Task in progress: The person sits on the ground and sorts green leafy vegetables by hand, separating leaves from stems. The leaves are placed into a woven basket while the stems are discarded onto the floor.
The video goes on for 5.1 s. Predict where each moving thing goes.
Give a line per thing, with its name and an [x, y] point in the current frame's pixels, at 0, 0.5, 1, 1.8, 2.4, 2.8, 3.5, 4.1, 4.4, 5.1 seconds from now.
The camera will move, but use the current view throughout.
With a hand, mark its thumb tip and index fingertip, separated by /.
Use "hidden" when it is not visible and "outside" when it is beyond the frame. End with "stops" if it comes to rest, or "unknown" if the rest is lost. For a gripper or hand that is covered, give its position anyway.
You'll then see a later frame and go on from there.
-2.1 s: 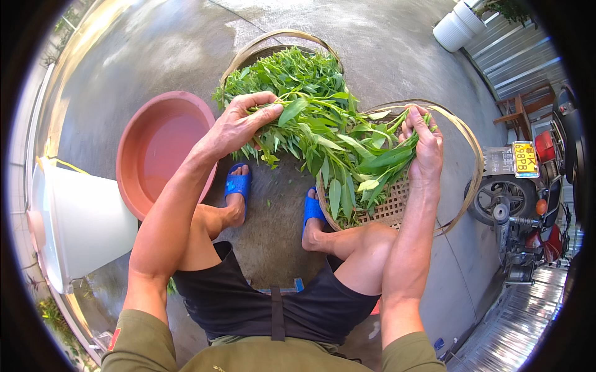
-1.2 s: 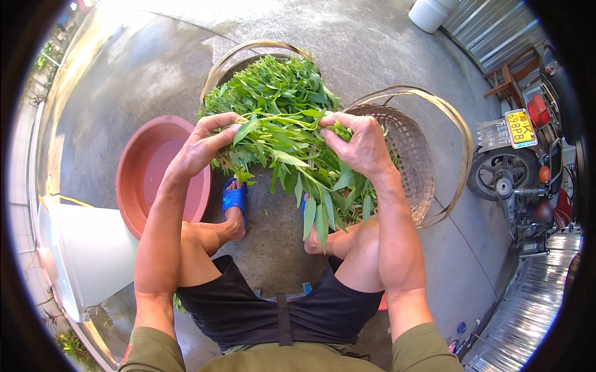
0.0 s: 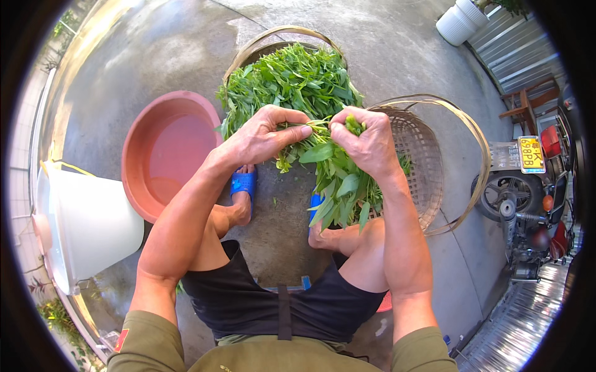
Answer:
loose bunch of leafy green stalks: [303, 144] [284, 129] [296, 147] [304, 143] [294, 106] [300, 75] [333, 83] [293, 73] [293, 71] [298, 75]
aligned bundle of leafy green shoots: [352, 175] [398, 172] [373, 184] [379, 170] [394, 177] [383, 172] [330, 169] [343, 186] [345, 165] [345, 182]
left hand: [307, 132]/[307, 134] [256, 102]/[261, 103] [273, 130]/[282, 128] [279, 128]/[285, 131] [256, 85]/[264, 92] [253, 83]/[259, 92] [291, 92]/[304, 103] [250, 83]/[263, 86] [251, 93]/[260, 90] [251, 79]/[264, 84]
right hand: [335, 127]/[334, 126] [406, 112]/[404, 117] [340, 147]/[339, 148] [375, 112]/[373, 120] [392, 116]/[397, 125] [387, 110]/[385, 114] [325, 107]/[324, 110] [311, 134]/[312, 138] [338, 101]/[336, 96] [318, 133]/[316, 124]

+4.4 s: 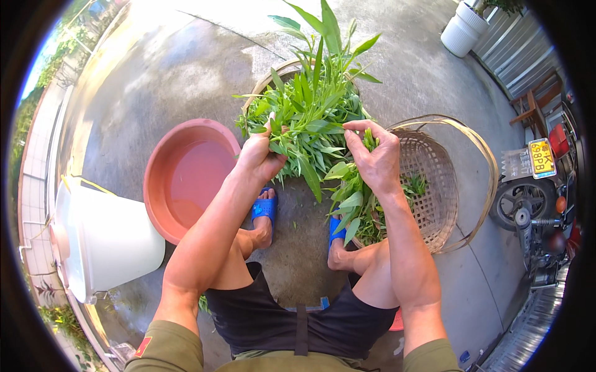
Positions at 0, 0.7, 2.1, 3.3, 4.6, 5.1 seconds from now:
loose bunch of leafy green stalks: [307, 102] [312, 106] [320, 137] [321, 128] stops
aligned bundle of leafy green shoots: [359, 191] [359, 206] [363, 204] [372, 195] [373, 188] [391, 195]
left hand: [270, 123]/[278, 121] [269, 112]/[281, 116] [285, 109]/[289, 112] [278, 115]/[285, 118] [289, 113]/[292, 118] [284, 112]/[286, 115]
right hand: [350, 131]/[348, 126] [333, 161]/[331, 153] [341, 166]/[342, 166] [364, 135]/[366, 132] [383, 126]/[384, 129] [396, 142]/[392, 135]

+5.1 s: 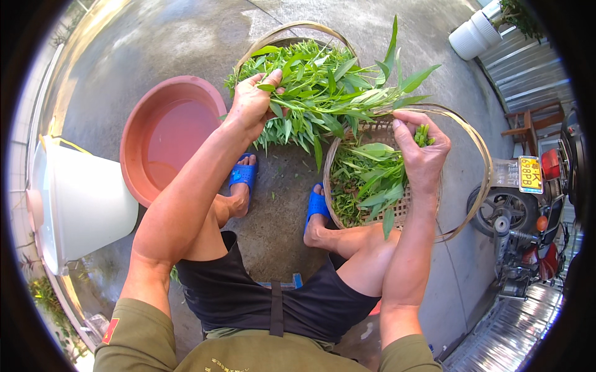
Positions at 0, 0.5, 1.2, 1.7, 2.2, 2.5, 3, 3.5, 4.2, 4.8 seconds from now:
loose bunch of leafy green stalks: [321, 96] [321, 101] [329, 101] [312, 83] [323, 98] [329, 100] [333, 107] [318, 89] [299, 72] [300, 77]
aligned bundle of leafy green shoots: [386, 175] [376, 182] [368, 172] [369, 167] [354, 174] [350, 180] [348, 183] [371, 172] [393, 169] [392, 164]
left hand: [281, 72]/[282, 77] [284, 78]/[295, 79] [293, 81]/[301, 86] [272, 77]/[278, 84] [299, 73]/[296, 76] [306, 79]/[307, 83] [310, 85]/[314, 92] [280, 68]/[288, 74] [254, 57]/[266, 57] [260, 58]/[272, 64]
right hand: [398, 122]/[396, 113] [358, 130]/[362, 121] [376, 116]/[373, 116] [379, 109]/[373, 114] [341, 115]/[344, 115] [326, 126]/[332, 119] [324, 131]/[324, 119] [388, 107]/[380, 103] [432, 124]/[422, 116] [437, 112]/[423, 118]

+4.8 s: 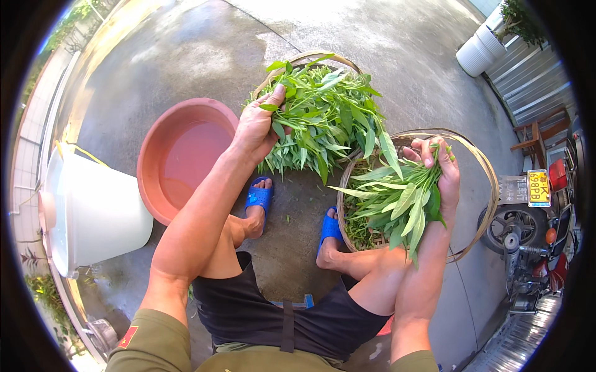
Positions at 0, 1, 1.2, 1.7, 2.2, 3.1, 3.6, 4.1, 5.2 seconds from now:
loose bunch of leafy green stalks: [317, 107] [332, 141] [329, 139] [331, 145] [329, 138] [340, 156] [332, 143] [342, 163] [318, 126]
aligned bundle of leafy green shoots: [402, 191] [391, 204] [393, 203] [389, 204] [392, 191] [367, 205] [401, 197] [389, 207] [420, 205]
left hand: [278, 88]/[290, 93] [311, 107]/[318, 122] [307, 108]/[314, 118] [320, 116]/[325, 120] [320, 114]/[320, 114] [347, 142]/[347, 140] [323, 121]/[326, 119] [344, 148]/[345, 145] [295, 96]/[302, 94]
right hand: [444, 139]/[431, 145] [373, 153]/[381, 151] [381, 156]/[383, 154] [373, 158]/[373, 156] [408, 141]/[405, 145] [352, 159]/[354, 152] [419, 144]/[411, 145] [370, 155]/[370, 146] [467, 162]/[458, 159]

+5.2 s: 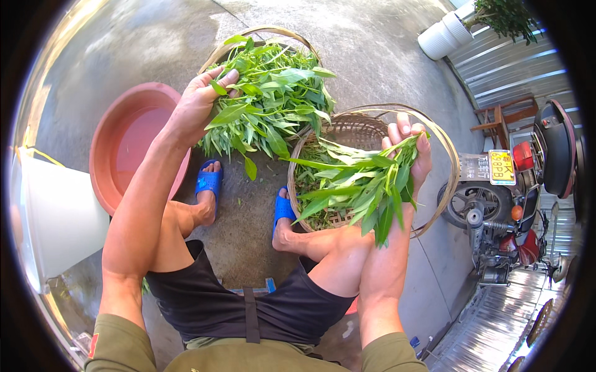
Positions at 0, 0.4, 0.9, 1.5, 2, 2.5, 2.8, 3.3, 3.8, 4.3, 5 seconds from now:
loose bunch of leafy green stalks: [261, 102] [265, 110] [269, 117] [288, 138] [283, 141] [283, 146] [285, 138] [282, 135] [281, 150] [298, 136] [320, 158]
aligned bundle of leafy green shoots: [374, 181] [375, 182] [372, 181] [356, 180] [342, 184] [340, 184] [344, 180] [340, 182] [326, 186] [337, 178] [391, 185]
left hand: [236, 71]/[245, 70] [246, 78]/[260, 75] [257, 84]/[268, 84] [285, 120]/[290, 122] [269, 120]/[282, 124] [273, 124]/[282, 131] [274, 120]/[285, 123] [278, 132]/[286, 131] [287, 145]/[295, 145] [297, 127]/[307, 127] [327, 153]/[331, 147]
right hand: [425, 136]/[414, 133] [427, 136]/[416, 132] [423, 129]/[408, 132] [361, 130]/[362, 131] [324, 135]/[321, 125] [322, 143]/[321, 131] [335, 135]/[337, 131] [324, 139]/[323, 131] [304, 151]/[300, 137] [331, 124]/[333, 128] [433, 146]/[427, 140]

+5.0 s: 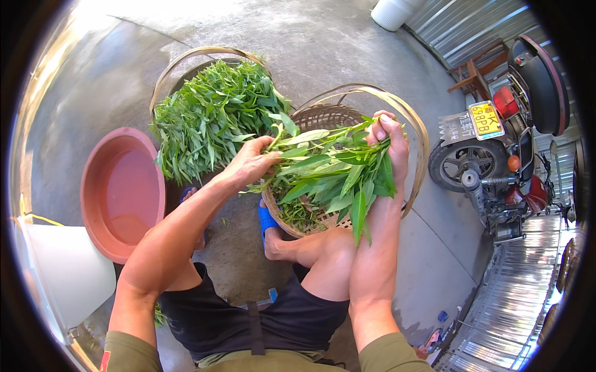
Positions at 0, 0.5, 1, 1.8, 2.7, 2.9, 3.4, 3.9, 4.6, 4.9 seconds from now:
aligned bundle of leafy green shoots: [349, 172] [346, 174] [337, 175] [353, 163] [264, 157] [255, 159] [215, 174] [202, 178] [186, 170] [185, 165]
left hand: [279, 156]/[285, 148] [286, 148]/[282, 148] [317, 174]/[307, 163] [267, 152]/[271, 136] [281, 164]/[285, 142] [272, 172]/[277, 146] [233, 183]/[234, 160] [217, 193]/[221, 160] [196, 172]/[206, 154] [194, 168]/[203, 149]
right hand: [386, 117]/[377, 113] [374, 116]/[365, 113] [355, 112]/[347, 110] [375, 116]/[373, 119] [318, 94]/[303, 84] [282, 102]/[267, 88] [222, 143]/[222, 133] [201, 148]/[206, 144] [228, 97]/[226, 102] [220, 113]/[224, 106]

